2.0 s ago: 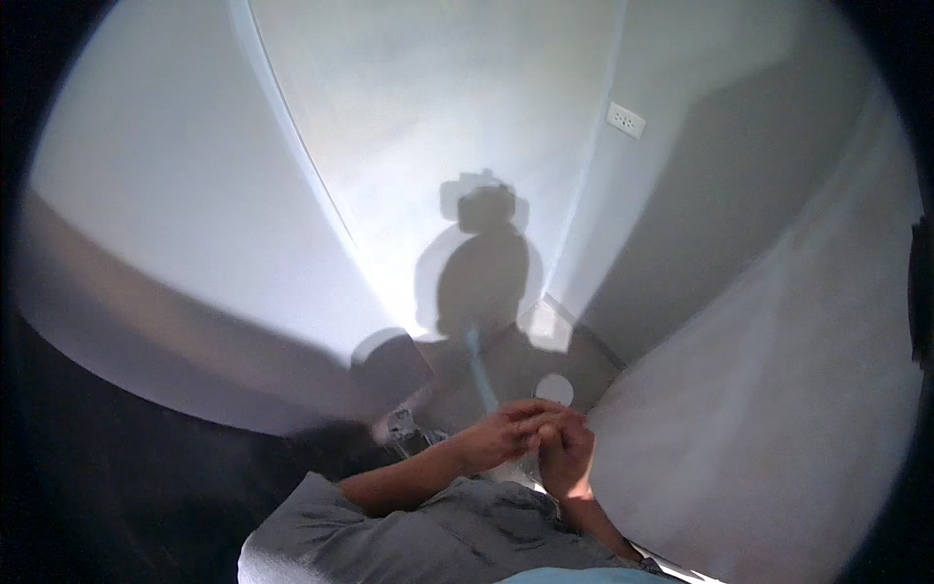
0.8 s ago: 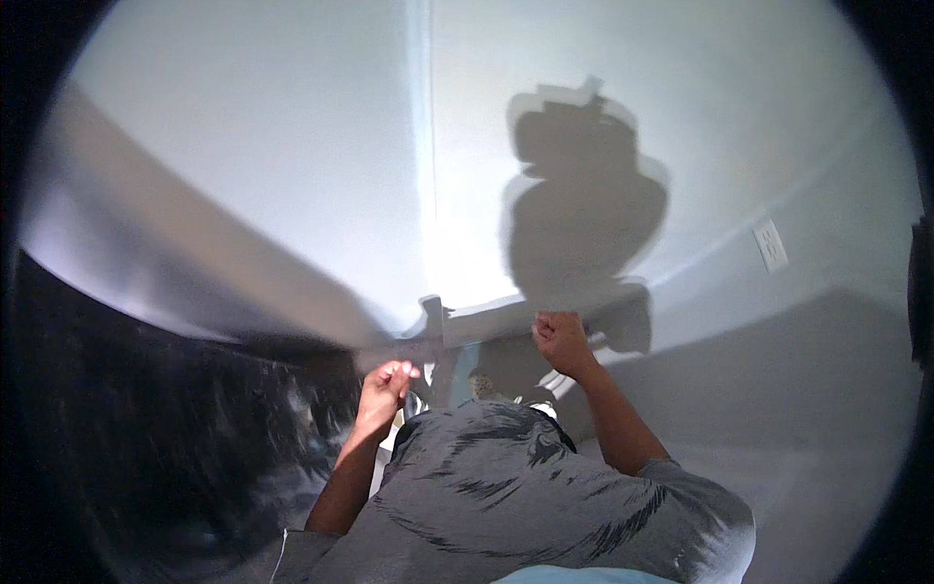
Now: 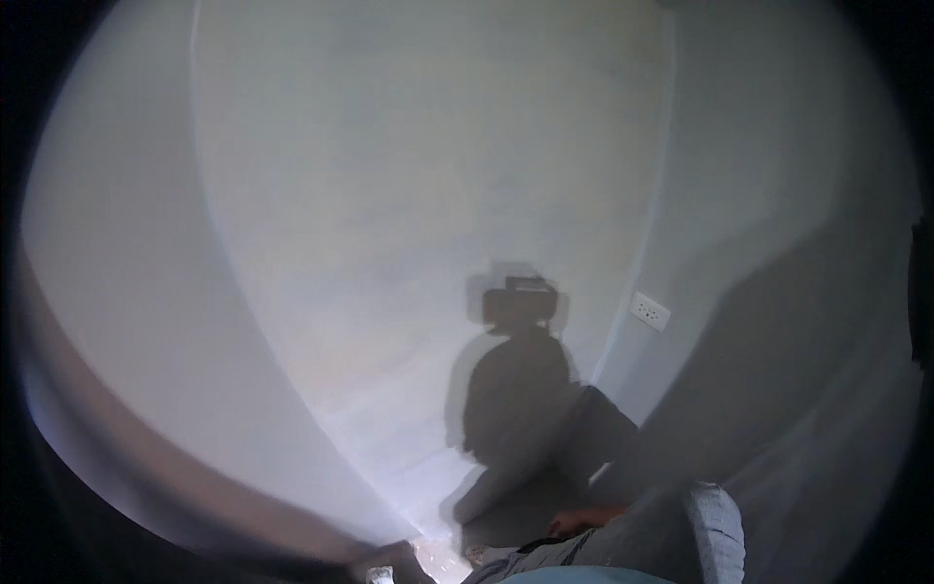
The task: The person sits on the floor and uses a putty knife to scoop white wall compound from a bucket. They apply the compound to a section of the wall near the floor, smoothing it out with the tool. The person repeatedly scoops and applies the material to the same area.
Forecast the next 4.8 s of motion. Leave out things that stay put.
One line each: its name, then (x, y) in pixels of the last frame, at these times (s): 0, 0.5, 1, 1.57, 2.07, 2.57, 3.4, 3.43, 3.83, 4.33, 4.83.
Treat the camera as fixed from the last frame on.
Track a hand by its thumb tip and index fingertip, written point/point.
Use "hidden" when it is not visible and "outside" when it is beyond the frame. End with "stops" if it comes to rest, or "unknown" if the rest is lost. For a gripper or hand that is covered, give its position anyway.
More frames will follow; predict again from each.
left hand: (430, 494)/(421, 490) (403, 474)/(399, 478) (369, 497)/(373, 511) outside outside outside outside outside outside outside outside
right hand: (550, 538)/(547, 535) (462, 503)/(458, 499) (416, 499)/(413, 498) (552, 472)/(548, 471) (518, 550)/(518, 550) (518, 566)/(520, 567) outside outside outside outside outside

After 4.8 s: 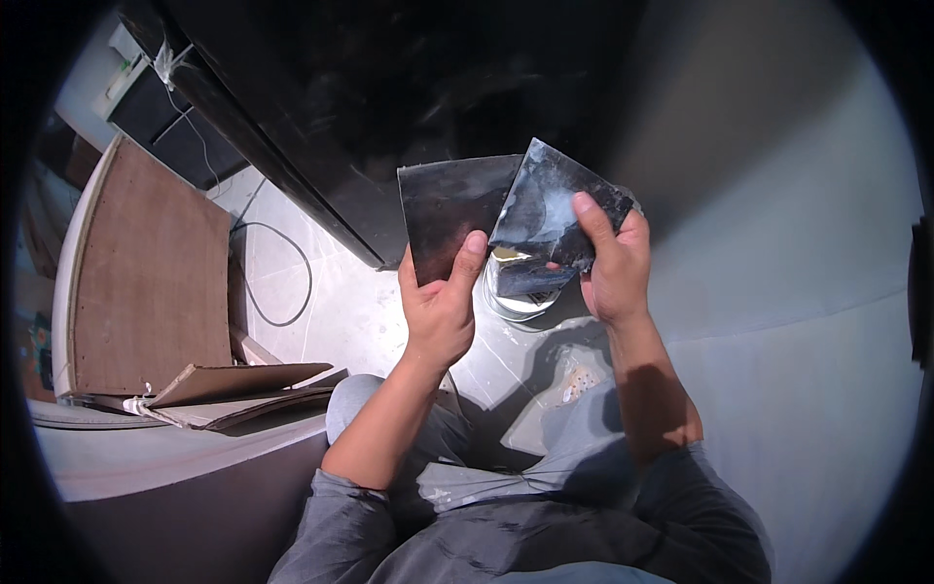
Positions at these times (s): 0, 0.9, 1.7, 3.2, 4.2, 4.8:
grey metal scraper blade: (452, 212) (498, 245) (497, 247) (473, 279) (517, 294) (451, 239)
dark putty-smeared scraper blade: (558, 206) (578, 230) (635, 196) (483, 234) (574, 267) (659, 263)
left hand: (483, 242)/(476, 215) (522, 277)/(508, 224) (470, 225)/(487, 212) (468, 231)/(494, 267) (508, 242)/(515, 295) (431, 207)/(440, 240)
right hand: (573, 202)/(561, 199) (571, 219)/(573, 183) (646, 191)/(650, 163) (518, 288)/(496, 262) (583, 230)/(558, 236) (632, 245)/(619, 231)

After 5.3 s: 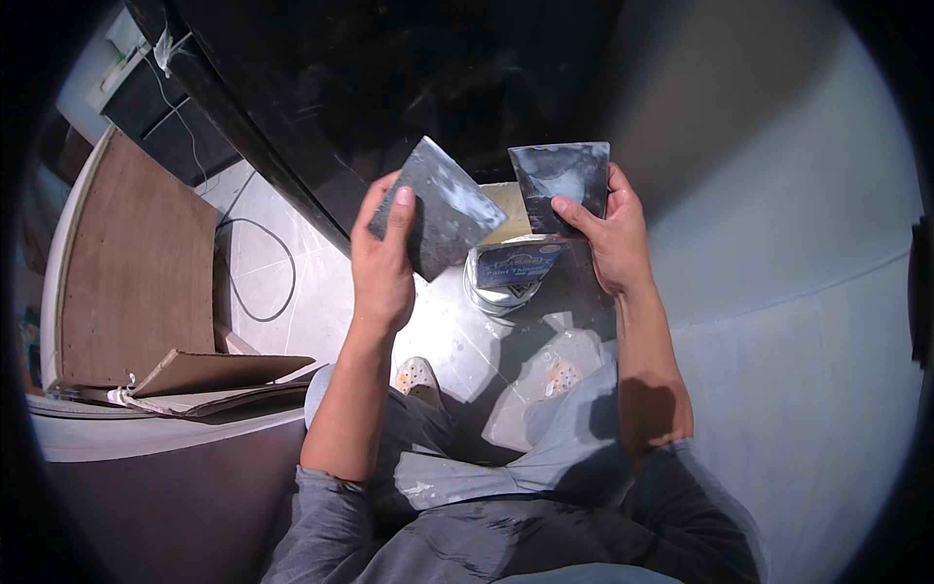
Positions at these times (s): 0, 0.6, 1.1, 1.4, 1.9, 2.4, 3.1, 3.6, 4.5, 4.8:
grey metal scraper blade: (438, 209) (466, 231) (472, 242) (486, 262) (453, 221) (478, 251) (389, 200) (458, 214) (413, 208) (474, 272)
dark putty-smeared scraper blade: (560, 185) (532, 190) (532, 210) (538, 257) (522, 197) (535, 256) (478, 247) (493, 252) (447, 256) (555, 180)
left hand: (401, 187)/(422, 178) (466, 222)/(465, 211) (481, 232)/(484, 237) (500, 252)/(499, 252) (452, 207)/(458, 205) (490, 243)/(489, 240) (364, 181)/(392, 188) (448, 223)/(447, 204) (418, 217)/(441, 227) (476, 218)/(479, 276)
right hand: (554, 200)/(570, 170) (515, 225)/(524, 207) (518, 244)/(517, 236) (516, 281)/(511, 263) (514, 231)/(518, 207) (512, 277)/(505, 263) (501, 266)/(483, 229) (496, 253)/(487, 211) (491, 283)/(468, 257) (560, 199)/(558, 170)

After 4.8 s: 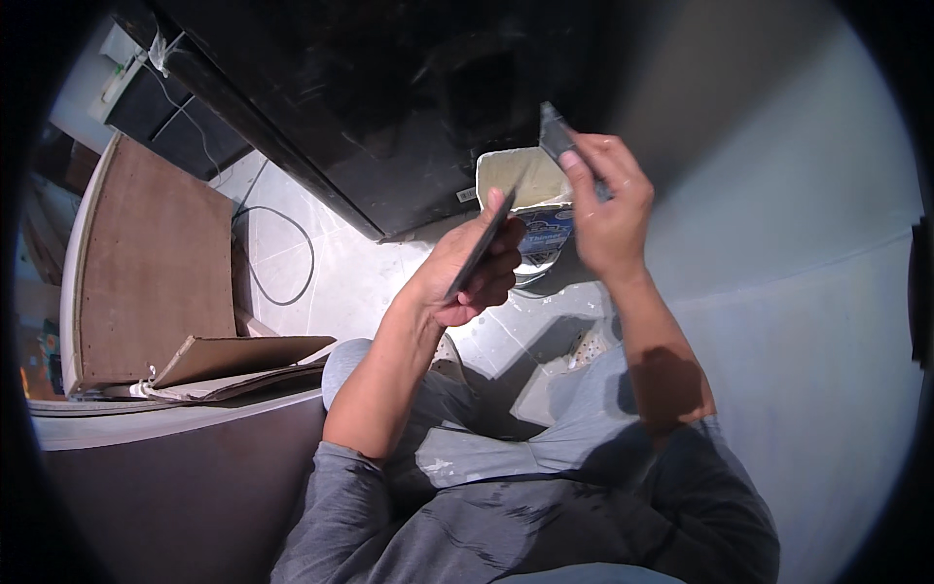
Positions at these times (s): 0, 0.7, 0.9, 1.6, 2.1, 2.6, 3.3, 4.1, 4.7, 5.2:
grey metal scraper blade: (485, 241) (485, 199) (440, 165) (449, 183) (480, 194) (506, 217) (495, 207) (497, 206) (495, 203) (506, 201)
dark putty-smeared scraper blade: (563, 143) (590, 232) (586, 181) (561, 186) (564, 213) (561, 215) (537, 229) (536, 224) (539, 213) (591, 195)
left hand: (483, 186)/(489, 245) (449, 166)/(479, 171) (435, 165)/(436, 157) (468, 183)/(459, 154) (504, 202)/(505, 192) (529, 224)/(534, 212) (525, 229)/(529, 215) (527, 232)/(529, 212) (530, 228)/(528, 204) (532, 224)/(527, 196)
right hand: (569, 162)/(565, 133) (585, 204)/(568, 187) (596, 170)/(579, 148) (579, 173)/(571, 160) (579, 189)/(573, 172) (571, 182)/(577, 179) (538, 212)/(537, 204) (529, 216)/(527, 204) (540, 199)/(537, 189) (588, 164)/(592, 156)

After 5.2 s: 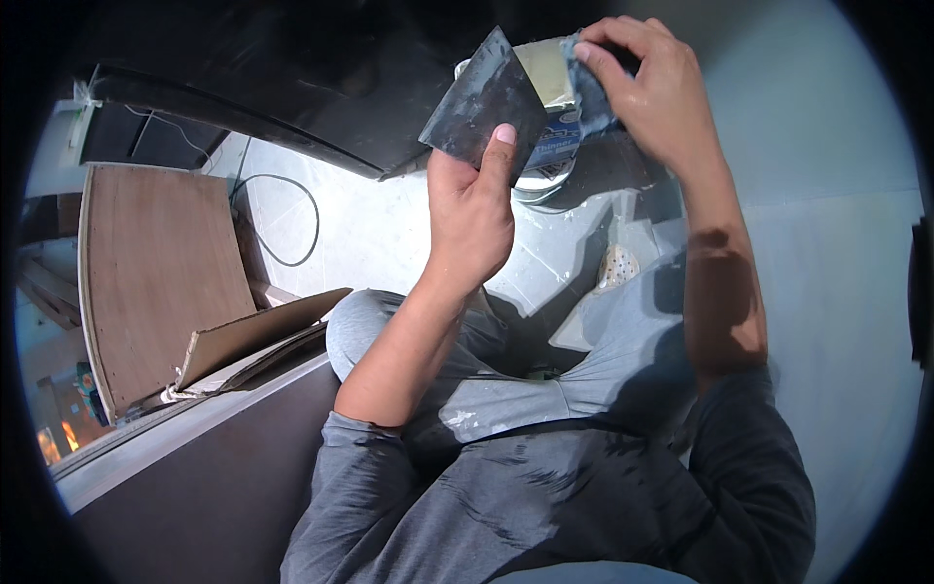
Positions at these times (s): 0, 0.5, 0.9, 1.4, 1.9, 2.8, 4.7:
grey metal scraper blade: (485, 107) (495, 117) (487, 111) (504, 120) (513, 116) (507, 120) (494, 125)
dark putty-smeared scraper blade: (595, 88) (554, 113) (541, 118) (559, 118) (576, 105) (577, 106) (536, 129)
left hand: (522, 129)/(512, 97) (530, 140)/(528, 114) (527, 136)/(527, 107) (533, 144)/(532, 117) (541, 138)/(541, 106) (533, 126)/(531, 92) (535, 152)/(532, 121)
right hand: (584, 50)/(589, 41) (544, 79)/(543, 70) (533, 101)/(530, 89) (550, 84)/(550, 75) (566, 67)/(567, 60) (572, 64)/(575, 58) (533, 113)/(530, 103)

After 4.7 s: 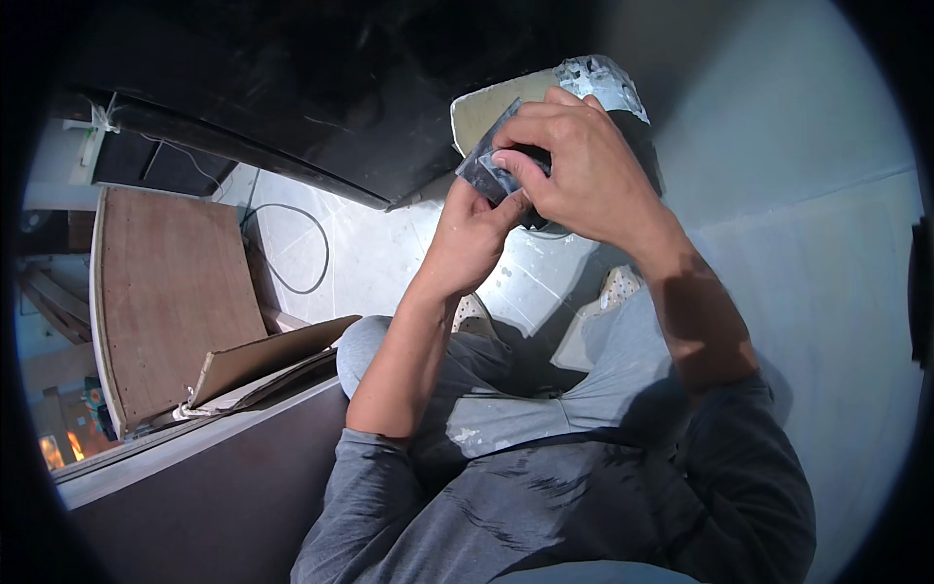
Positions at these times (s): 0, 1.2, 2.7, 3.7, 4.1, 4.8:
grey metal scraper blade: (486, 161) (503, 196) (447, 123) (428, 154) (487, 174) (351, 131)
dark putty-smeared scraper blade: (522, 164) (522, 171) (546, 67) (497, 155) (513, 141) (695, 99)
left hand: (525, 185)/(521, 155) (534, 195)/(537, 185) (431, 128)/(445, 127) (469, 163)/(470, 174) (509, 169)/(532, 203) (317, 128)/(346, 125)
right hand: (519, 149)/(517, 140) (518, 161)/(518, 153) (574, 72)/(585, 46) (521, 170)/(498, 145) (524, 132)/(505, 112) (703, 70)/(695, 45)

